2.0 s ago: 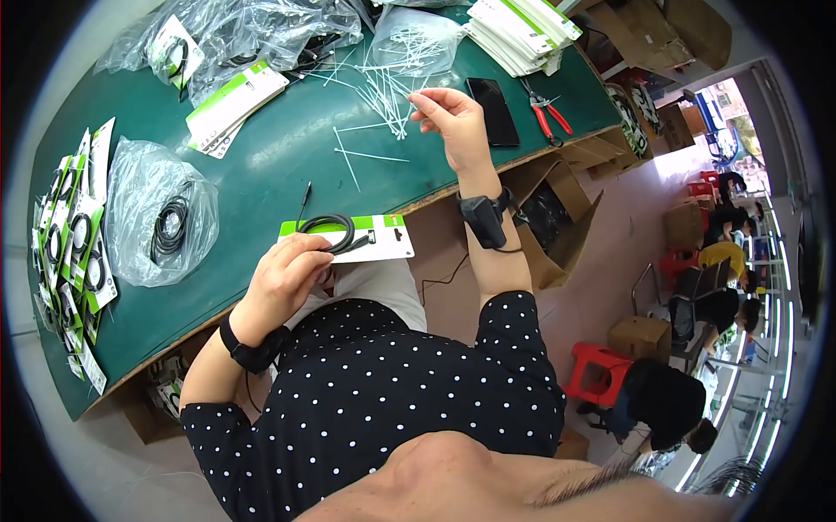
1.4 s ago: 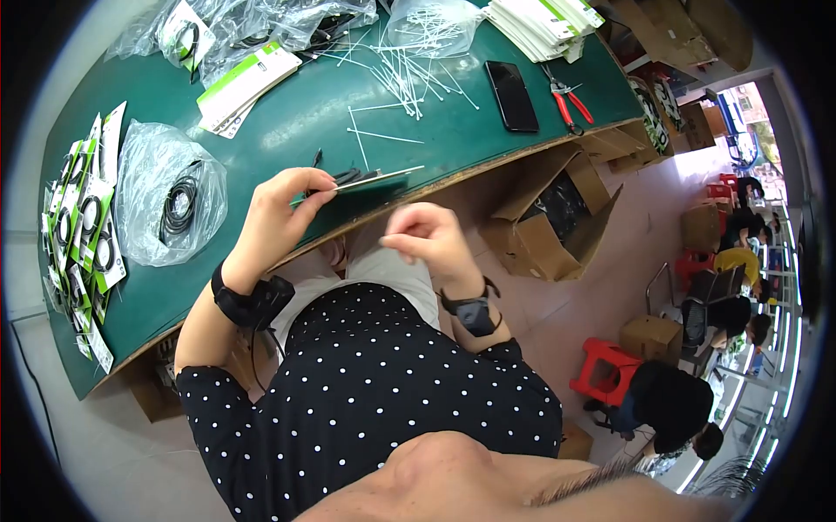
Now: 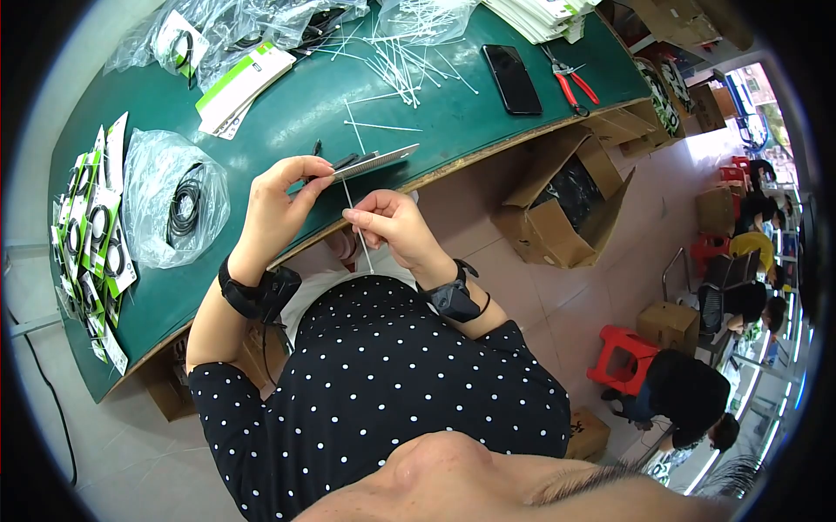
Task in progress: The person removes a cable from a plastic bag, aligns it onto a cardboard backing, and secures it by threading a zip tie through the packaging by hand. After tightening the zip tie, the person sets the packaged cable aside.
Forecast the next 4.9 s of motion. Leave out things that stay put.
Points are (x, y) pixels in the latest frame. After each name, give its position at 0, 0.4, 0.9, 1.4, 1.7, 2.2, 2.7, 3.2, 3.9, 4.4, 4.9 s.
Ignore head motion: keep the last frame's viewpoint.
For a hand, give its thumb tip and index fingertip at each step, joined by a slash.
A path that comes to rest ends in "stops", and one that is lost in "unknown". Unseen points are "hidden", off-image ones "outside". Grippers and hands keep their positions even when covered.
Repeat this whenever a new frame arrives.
green and white backing card: (361, 166) (361, 166) (362, 168) (344, 223) (335, 252) (349, 297) (358, 294) (358, 294) (361, 297) stops
white zip tie: (357, 226) (357, 224) (355, 214) (344, 232) (336, 222) (336, 234) (345, 241) (353, 253) (347, 264) stops
left hand: (323, 180)/(325, 168) (324, 181)/(325, 169) (323, 182)/(325, 170) (317, 212)/(317, 205) (313, 233)/(314, 228) (332, 272)/(333, 268) (338, 274)/(339, 270) (343, 271)/(344, 267) (345, 272)/(346, 269) (346, 278)/(348, 269) (356, 285)/(349, 275)
right hand: (350, 214)/(355, 218) (350, 213)/(355, 218) (347, 195)/(342, 181) (344, 223)/(333, 213) (338, 235)/(331, 227) (339, 247)/(334, 230) (351, 243)/(343, 234) (358, 257)/(352, 250) (360, 269)/(359, 263) stops

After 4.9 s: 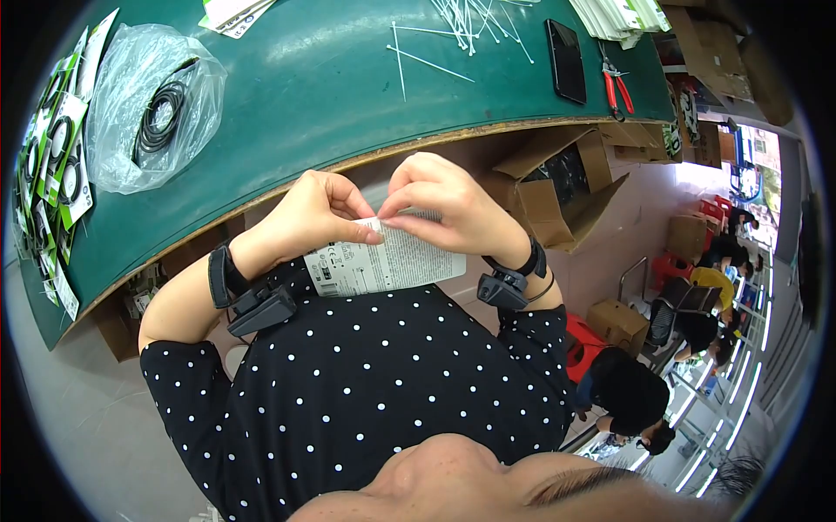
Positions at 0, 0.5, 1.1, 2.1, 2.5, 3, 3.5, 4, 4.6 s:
coiled black cable: hidden (368, 233) hidden hidden hidden (362, 245) (370, 243) (360, 238) (356, 248)
white zip tie: (378, 219) hidden hidden hidden hidden (376, 252) (399, 229) (387, 215) (368, 254)
left hand: (375, 240)/(365, 226) (361, 258)/(355, 243) (363, 234)/(353, 225) (375, 240)/(360, 229) (367, 246)/(359, 232) (348, 285)/(358, 277) (356, 275)/(366, 268) (342, 264)/(347, 258) (340, 272)/(340, 264)
right hand: (394, 226)/(393, 215) (413, 257)/(403, 241) (389, 230)/(385, 221) (392, 236)/(382, 229) (422, 231)/(412, 216) (393, 252)/(378, 244) (394, 252)/(394, 242) (379, 221)/(380, 218) (378, 237)/(377, 233)

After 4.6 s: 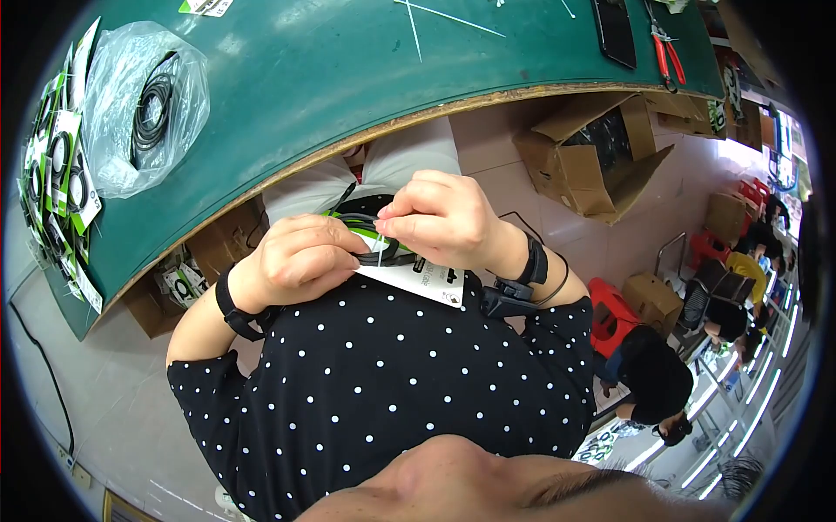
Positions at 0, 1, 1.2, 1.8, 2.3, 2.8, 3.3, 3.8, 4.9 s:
green and white backing card: (389, 265) (389, 260) (390, 260) (390, 266) (393, 269) (393, 271) (393, 268) hidden (323, 148)
coiled black cable: (367, 240) (370, 238) (371, 238) (369, 242) (370, 243) (371, 244) (371, 243) hidden (274, 147)
white zip tie: (380, 248) (373, 249) (371, 249) (370, 255) (369, 256) (369, 259) (369, 258) (370, 262) (268, 161)
right hand: (392, 227)/(388, 225) (396, 237)/(390, 233) (393, 236)/(389, 232) (392, 241)/(388, 242) (392, 251)/(382, 248) (395, 257)/(385, 254) (394, 255)/(384, 252) (397, 253)/(386, 250) (490, 119)/(486, 126)

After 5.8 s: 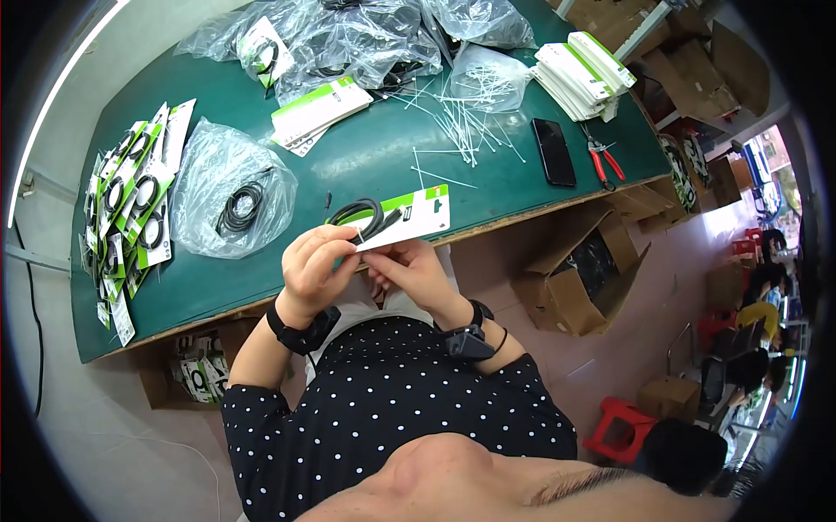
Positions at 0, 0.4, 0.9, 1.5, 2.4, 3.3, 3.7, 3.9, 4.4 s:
green and white backing card: (381, 223) (384, 228) (392, 235) (381, 243) (385, 241) (384, 252) stops
coiled black cable: (355, 221) (360, 224) (368, 231) (363, 247) (372, 241) (383, 249) stops
white zip tie: (361, 243) (367, 258) (371, 256) (367, 268) (382, 261) (379, 270) (383, 273) stops
left hand: (350, 248)/(346, 246) (352, 254)/(347, 251) (357, 258)/(354, 254) (367, 280)/(358, 267) (367, 268)/(372, 257) (373, 264)/(372, 253) (368, 242)/(372, 228) stops
right hand: (367, 262)/(368, 264) (373, 282)/(371, 278) (373, 280)/(371, 275) (412, 251)/(408, 256) (416, 247)/(410, 258) (393, 240)/(398, 227) (396, 241)/(397, 230) (394, 234)/(391, 218) (393, 240)/(387, 227)

